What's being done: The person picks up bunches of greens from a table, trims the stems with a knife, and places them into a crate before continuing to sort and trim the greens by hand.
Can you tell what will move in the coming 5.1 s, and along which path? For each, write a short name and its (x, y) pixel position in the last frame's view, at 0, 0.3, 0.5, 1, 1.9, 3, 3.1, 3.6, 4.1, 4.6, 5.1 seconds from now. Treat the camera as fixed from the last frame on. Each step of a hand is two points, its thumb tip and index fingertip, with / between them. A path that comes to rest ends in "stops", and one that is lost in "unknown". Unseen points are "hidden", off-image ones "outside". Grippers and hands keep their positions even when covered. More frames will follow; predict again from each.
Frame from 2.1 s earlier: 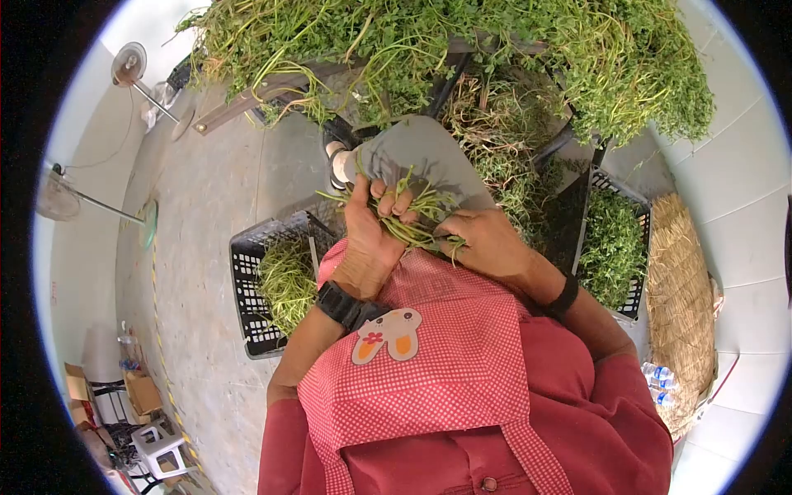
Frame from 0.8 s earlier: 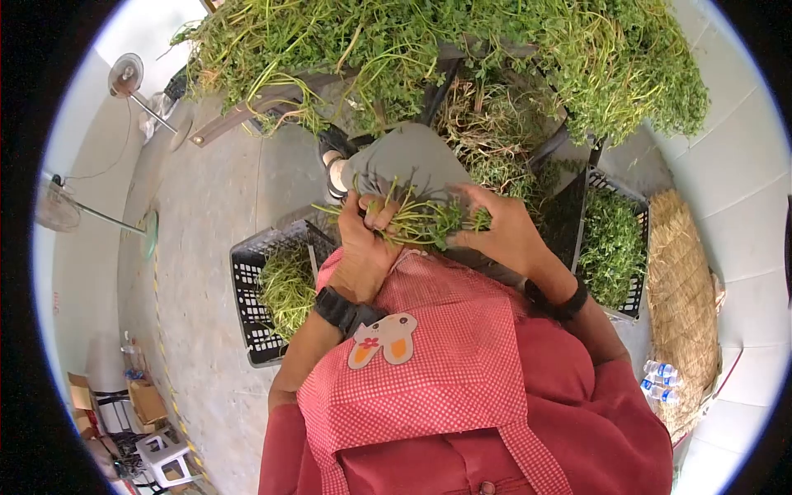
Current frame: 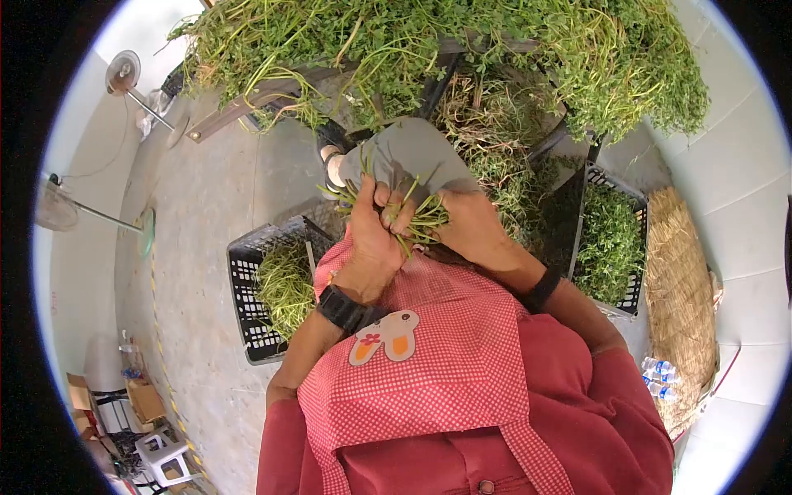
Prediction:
left hand: (365, 174)/(377, 203) (352, 180)/(362, 204) (358, 178)/(365, 203) (353, 180)/(364, 203) (363, 175)/(373, 202) (384, 175)/(415, 180) (385, 176)/(416, 181) (376, 178)/(394, 200) (399, 178)/(435, 173) stops
right hand: (435, 219)/(445, 202) (460, 217)/(461, 206) (462, 225)/(461, 215) (446, 246)/(454, 237) (462, 217)/(469, 213) (478, 183)/(465, 173) (464, 191)/(455, 187) (513, 196)/(511, 191) (518, 165)/(515, 149) (438, 207)/(438, 195) (448, 218)/(449, 205)

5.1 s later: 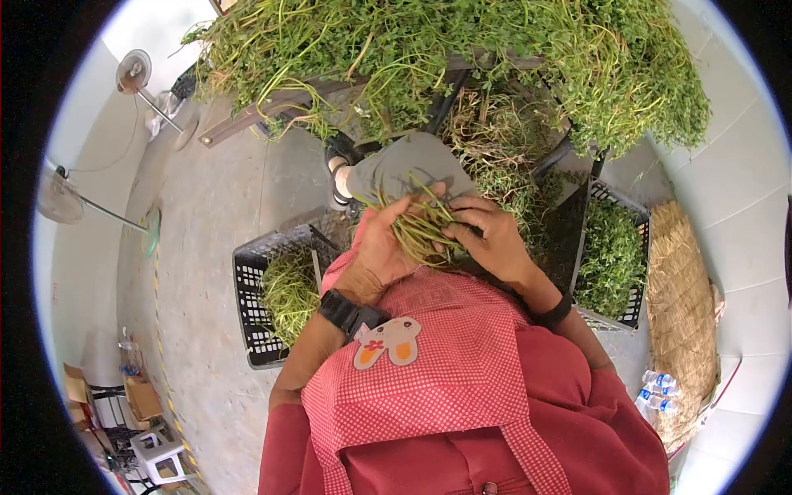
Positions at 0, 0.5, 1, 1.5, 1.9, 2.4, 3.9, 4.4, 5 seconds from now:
bundle of trimmed green stems: (420, 226) (418, 229) (420, 225) (419, 225) (418, 229) (416, 205) (358, 253) (350, 247) (321, 251)
left hand: (401, 189)/(445, 191) (419, 208)/(444, 206) (430, 214)/(440, 209) (437, 228)/(438, 210) (409, 199)/(422, 210) (406, 201)/(428, 186) (340, 217)/(350, 220) (337, 203)/(351, 217) (289, 204)/(309, 225)
right hand: (453, 232)/(454, 219) (452, 238)/(452, 230) (458, 223)/(461, 212) (436, 212)/(441, 201) (452, 200)/(447, 197) (440, 222)/(443, 210) (430, 199)/(429, 195) (390, 221)/(391, 211) (381, 225)/(379, 217)

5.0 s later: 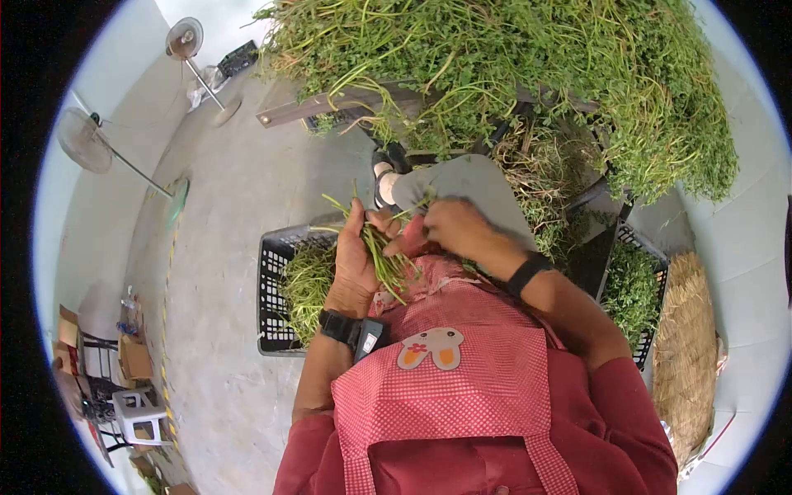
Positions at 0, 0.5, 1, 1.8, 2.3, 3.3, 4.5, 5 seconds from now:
bundle of trimmed green stems: (377, 249) (406, 240) (418, 249) (420, 241) (421, 248) (426, 251) (422, 245) (439, 240)
left hand: (353, 199)/(372, 222) (401, 196)/(438, 200) (420, 204)/(447, 219) (409, 198)/(426, 204) (408, 195)/(417, 219) (409, 196)/(417, 228) (412, 200)/(424, 211) (428, 202)/(444, 208)
right hand: (433, 235)/(431, 227) (462, 161)/(462, 145) (474, 170)/(475, 155) (466, 227)/(461, 208) (448, 264)/(454, 249) (463, 281)/(463, 274) (621, 211)/(622, 206) (488, 246)/(499, 213)

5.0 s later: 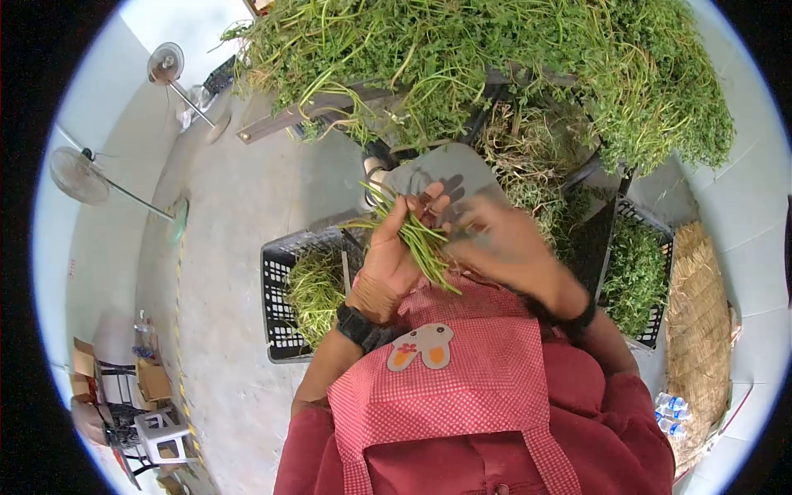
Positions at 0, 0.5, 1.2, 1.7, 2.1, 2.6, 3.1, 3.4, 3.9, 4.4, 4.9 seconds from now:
bundle of trimmed green stems: (415, 236) (427, 235) (419, 236) (427, 239) (430, 240) (415, 242) (416, 240) (408, 238) (397, 255) (391, 240) (308, 239)
left hand: (400, 199)/(416, 204) (401, 201)/(423, 210) (409, 210)/(420, 221) (410, 209)/(420, 225) (407, 205)/(415, 226) (391, 202)/(400, 221) (382, 203)/(398, 217) (383, 204)/(399, 218) (361, 204)/(367, 227) (359, 198)/(376, 220) (282, 197)/(293, 207)
right hand: (466, 237)/(476, 202) (454, 237)/(446, 220) (446, 245)/(444, 228) (450, 240)/(449, 228) (458, 238)/(451, 235) (543, 181)/(548, 171) (438, 232)/(438, 215) (432, 265)/(425, 241) (512, 178)/(523, 159) (422, 259)/(431, 242) (435, 266)/(437, 259)

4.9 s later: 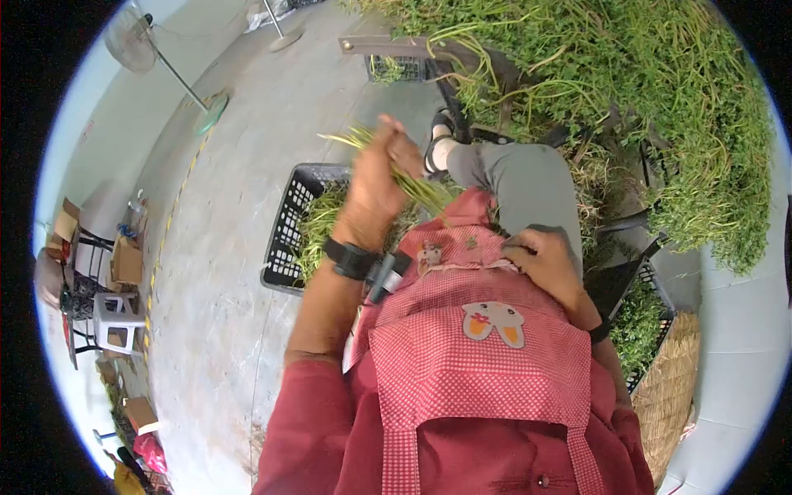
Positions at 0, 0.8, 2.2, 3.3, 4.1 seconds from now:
bunch of curved leafy stems: (470, 60) (470, 60) (485, 76) (554, 161) (612, 201)
left hand: (388, 116)/(398, 132) (318, 177)/(312, 177) (451, 93)/(456, 93) (526, 226)/(538, 207) (508, 239)/(518, 230)
right hand: (508, 251)/(509, 246) (516, 245)/(520, 242) (525, 159)/(537, 134) (583, 157)/(573, 163) (649, 181)/(637, 179)

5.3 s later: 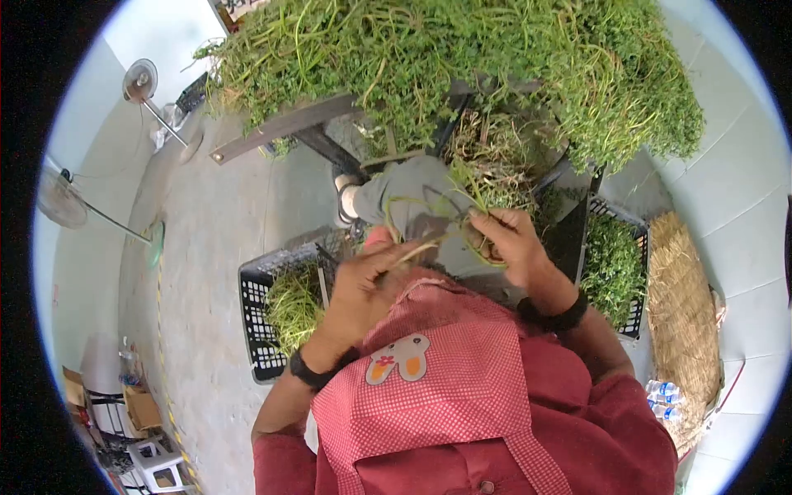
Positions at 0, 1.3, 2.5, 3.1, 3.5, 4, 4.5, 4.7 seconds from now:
bunch of curved leafy stems: (455, 223) (488, 237) (482, 243) (468, 243) (467, 244) (433, 256) (464, 225) (454, 232)
left hand: (409, 272)/(415, 251) (458, 235)/(464, 235) (425, 236)/(422, 236) (435, 238)/(430, 238) (448, 247)/(446, 244) (390, 214)/(391, 218) (374, 209)/(380, 222) (387, 216)/(391, 234)
right hand: (473, 215)/(468, 234) (511, 225)/(507, 224) (485, 240)/(472, 220) (479, 254)/(460, 218) (468, 251)/(447, 211) (441, 239)/(423, 208) (489, 182)/(480, 175) (480, 187)/(470, 176)

